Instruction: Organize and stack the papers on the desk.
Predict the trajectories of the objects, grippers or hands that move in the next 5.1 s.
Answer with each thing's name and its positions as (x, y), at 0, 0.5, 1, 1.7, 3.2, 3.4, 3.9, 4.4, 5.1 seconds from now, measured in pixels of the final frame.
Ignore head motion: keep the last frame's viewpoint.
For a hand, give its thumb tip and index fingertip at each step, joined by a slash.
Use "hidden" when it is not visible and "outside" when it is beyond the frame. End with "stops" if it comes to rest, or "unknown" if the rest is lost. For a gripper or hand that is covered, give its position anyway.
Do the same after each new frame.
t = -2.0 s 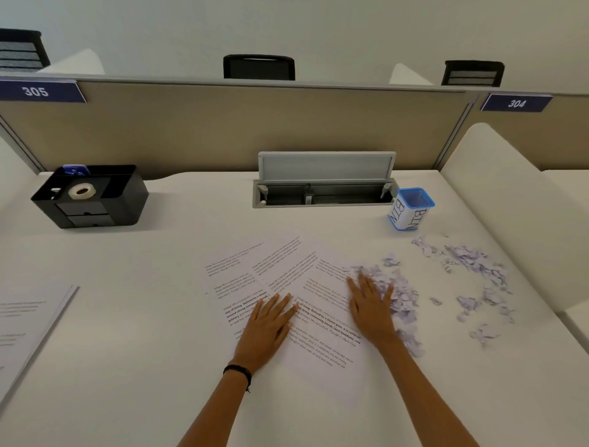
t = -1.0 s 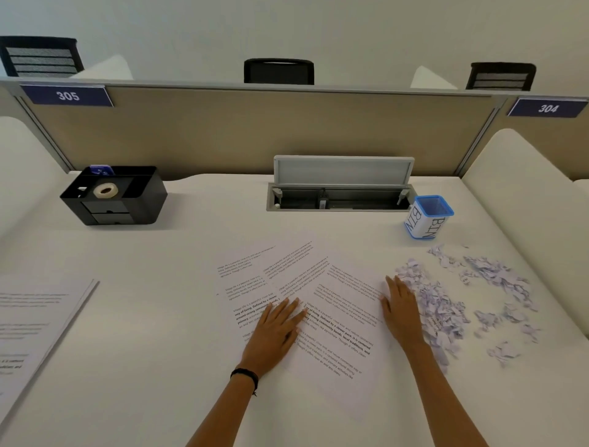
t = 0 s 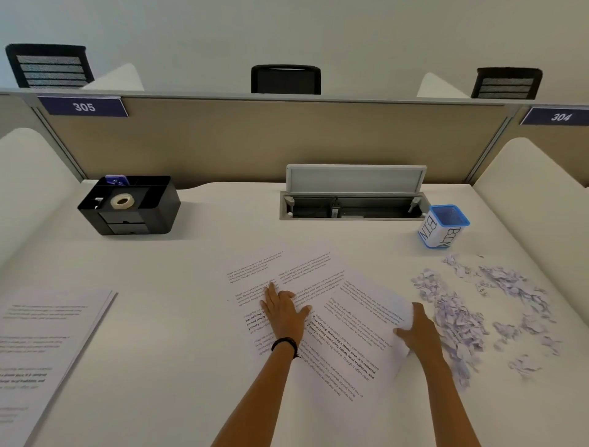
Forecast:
loose printed paper sheets: (324, 323) (319, 334) (296, 343) (283, 338) (287, 327) (290, 316) (298, 311) (301, 315) (288, 296)
left hand: (309, 304)/(292, 294) (288, 321)/(269, 288) (233, 322)/(220, 299) (247, 332)/(239, 314) (249, 321)/(245, 308) (250, 317)/(244, 307) (254, 301)/(236, 287) (249, 300)/(241, 294) (231, 319)/(236, 309)
right hand: (393, 329)/(411, 308) (394, 297)/(405, 284) (364, 314)/(376, 302) (316, 340)/(331, 327) (324, 329)/(325, 314) (329, 319)/(327, 303) (335, 297)/(339, 284) (336, 302)/(343, 286) (315, 321)/(318, 298)

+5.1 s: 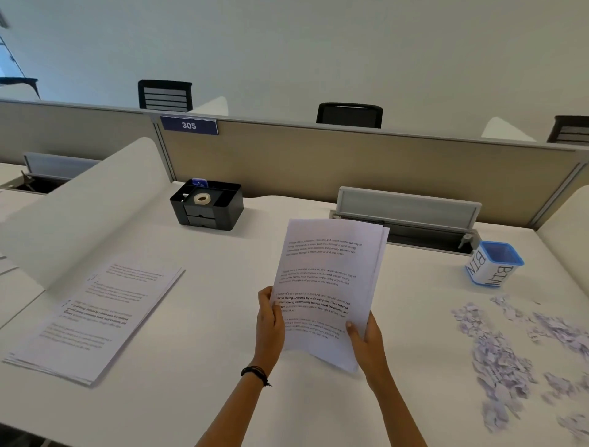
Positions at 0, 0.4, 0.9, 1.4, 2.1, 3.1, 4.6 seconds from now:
loose printed paper sheets: (327, 290) (292, 289) (253, 307) (208, 312) (194, 308) (188, 308) (212, 318)
stack of printed papers: (101, 315) (101, 315) (101, 315) (108, 320) (132, 320) (169, 325) (214, 324)
left hand: (275, 301)/(281, 293) (243, 290)/(243, 279) (128, 287)/(131, 275) (68, 307)/(60, 296) (106, 309)/(101, 295) (143, 305)/(138, 292) (188, 295)/(190, 272)
right hand: (347, 322)/(353, 303) (318, 321)/(319, 307) (276, 331)/(277, 321) (234, 328)/(235, 317) (206, 322)/(230, 312) (215, 332)/(235, 303) (255, 348)/(257, 330)

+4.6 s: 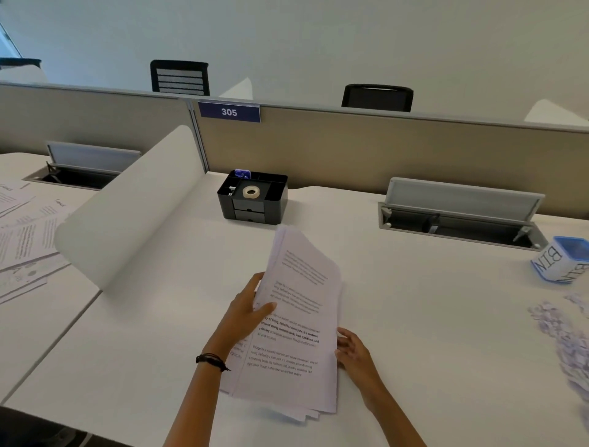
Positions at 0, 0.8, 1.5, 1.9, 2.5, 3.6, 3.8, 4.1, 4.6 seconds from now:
loose printed paper sheets: (294, 323) (393, 271) (385, 283) (393, 274) (392, 293) (389, 284) (387, 291) (388, 293) (384, 299)
stack of printed papers: (290, 327) (389, 271) (382, 284) (390, 275) (390, 293) (387, 284) (386, 291) (386, 293) (383, 299)
left hand: (277, 301)/(274, 277) (341, 274)/(331, 262) (345, 275)/(329, 265) (338, 244)/(306, 215) (353, 260)/(346, 256) (327, 283)/(317, 272) (329, 291)/(317, 277) (327, 290)/(318, 278) (307, 280)/(298, 273)
right hand: (337, 352)/(335, 333) (415, 293)/(421, 283) (406, 294)/(411, 281) (427, 277)/(420, 271) (435, 281)/(436, 259) (420, 308)/(428, 300) (418, 318)/(426, 309) (421, 321)/(427, 314) (417, 328)/(420, 319)

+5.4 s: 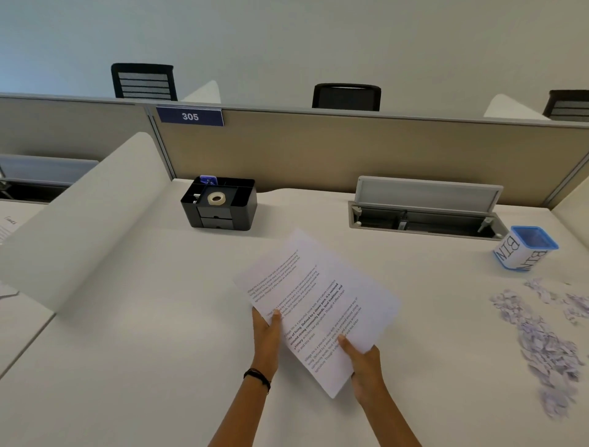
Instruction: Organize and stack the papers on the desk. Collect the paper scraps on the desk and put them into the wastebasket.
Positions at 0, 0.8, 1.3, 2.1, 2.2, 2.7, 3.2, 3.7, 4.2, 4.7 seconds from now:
loose printed paper sheets: (318, 306) (234, 319) (171, 322) (150, 323) (151, 318) (151, 318) (151, 318) hidden hidden hidden
stack of printed papers: (318, 306) (234, 319) (171, 322) (150, 323) (151, 318) (151, 318) (151, 318) (151, 318) hidden hidden
pile of torn paper scraps: (549, 350) (549, 350) (549, 350) (549, 350) (549, 350) (549, 350) (549, 350) (549, 350) (549, 350) (567, 358)
left hand: (279, 311)/(265, 295) (198, 305)/(195, 290) (142, 309)/(143, 301) (121, 294)/(116, 286) (122, 293)/(116, 283) (229, 288)/(234, 275) (323, 294)/(318, 280) (412, 305)/(396, 291) (435, 301)/(416, 284) (516, 335)/(521, 331)
right hand: (338, 343)/(343, 324) (286, 327)/(280, 318) (213, 338)/(213, 325) (190, 343)/(184, 346) (207, 335)/(199, 337) (301, 323)/(296, 312) (405, 328)/(391, 313) (481, 335)/(466, 322) (536, 337)/(516, 320) (544, 325)/(539, 322)

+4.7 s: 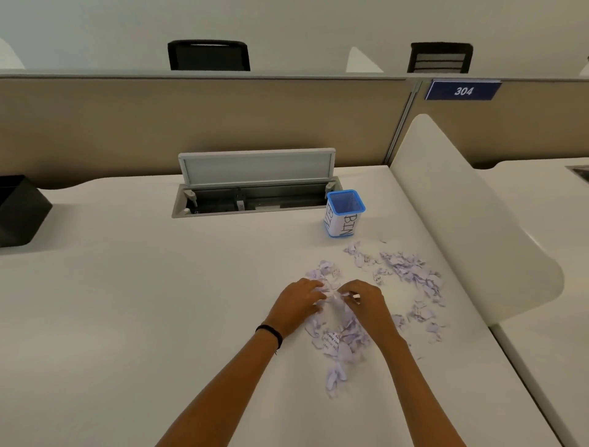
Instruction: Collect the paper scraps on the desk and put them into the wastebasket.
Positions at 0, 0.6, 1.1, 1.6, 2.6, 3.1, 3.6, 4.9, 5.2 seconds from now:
pile of torn paper scraps: (341, 332) (352, 323) (352, 323) (352, 323) (352, 323) (352, 323) (352, 323) (344, 319) (346, 310)
left hand: (319, 310)/(324, 305) (317, 220)/(319, 217) (352, 194)/(349, 189) (342, 205)/(341, 203) (328, 262)/(330, 250) (325, 270)/(327, 255) (334, 271)/(326, 256) (310, 298)/(313, 286) (316, 236)/(321, 235)
right hand: (344, 294)/(338, 292) (359, 212)/(360, 211) (366, 189)/(363, 189) (353, 250)/(356, 239) (350, 250)/(347, 249) (347, 191)/(349, 189) (393, 227)/(387, 218) (336, 277)/(333, 277) (350, 240)/(349, 239)

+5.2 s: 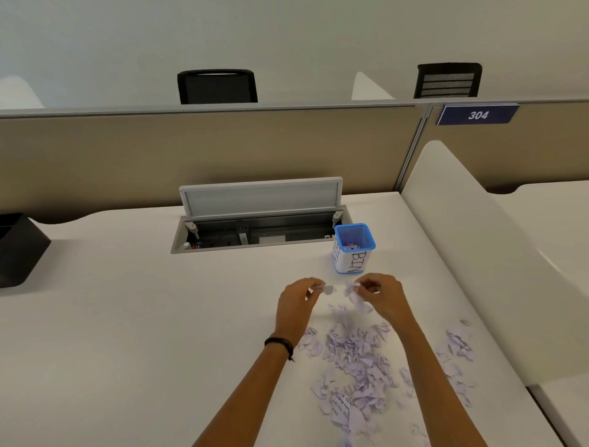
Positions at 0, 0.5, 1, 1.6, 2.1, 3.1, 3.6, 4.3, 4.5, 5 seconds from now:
pile of torn paper scraps: (357, 369) (357, 369) (357, 369) (357, 369) (344, 392) (353, 389) (333, 391) (337, 386) (343, 389) (343, 389)
left hand: (318, 285)/(324, 284) (342, 238)/(341, 230) (328, 268)/(334, 259) (306, 328)/(305, 305) (321, 378)/(316, 335) (316, 382)/(313, 344) (307, 371)/(317, 345) (297, 332)/(302, 335) (305, 309)/(310, 311) (345, 236)/(342, 239)
right hand: (357, 288)/(356, 287) (377, 227)/(379, 228) (391, 254)/(382, 244) (341, 301)/(347, 281) (340, 350)/(337, 317) (399, 387)/(401, 354) (344, 374)/(351, 340) (345, 327)/(339, 327) (360, 293)/(357, 289) (359, 232)/(360, 233)

